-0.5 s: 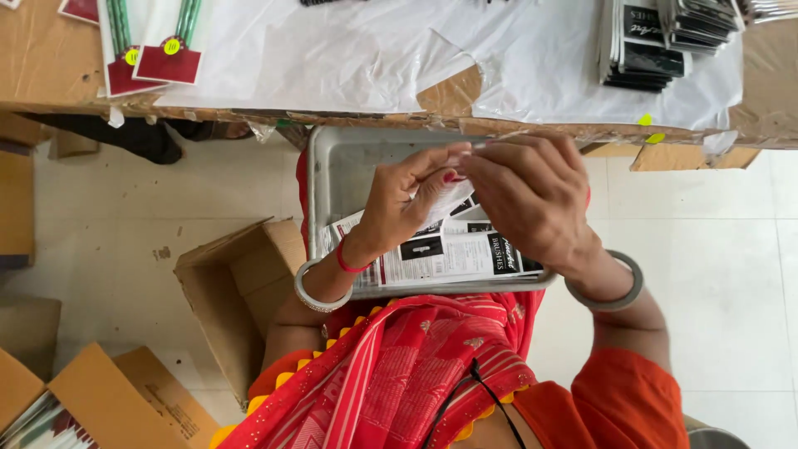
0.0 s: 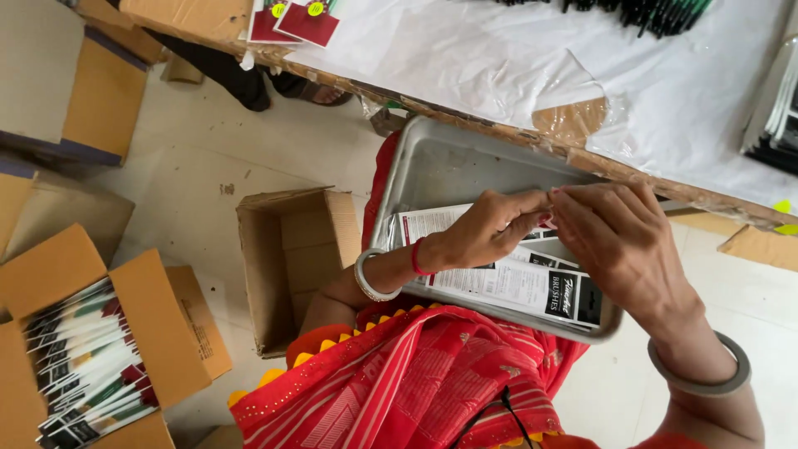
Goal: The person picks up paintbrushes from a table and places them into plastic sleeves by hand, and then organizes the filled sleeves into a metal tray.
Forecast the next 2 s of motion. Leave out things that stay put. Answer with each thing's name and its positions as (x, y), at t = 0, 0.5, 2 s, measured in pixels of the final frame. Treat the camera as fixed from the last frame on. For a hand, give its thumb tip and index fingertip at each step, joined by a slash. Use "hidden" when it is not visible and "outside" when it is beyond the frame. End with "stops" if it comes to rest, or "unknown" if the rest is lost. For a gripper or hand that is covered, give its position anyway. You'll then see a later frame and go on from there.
plastic brush sleeve with printed card: (539, 227) (535, 223) (518, 236)
left hand: (544, 216)/(557, 206) (524, 224)/(549, 200) (509, 191)/(508, 184)
right hand: (556, 224)/(558, 198) (717, 218)/(715, 203) (577, 196)/(577, 185)

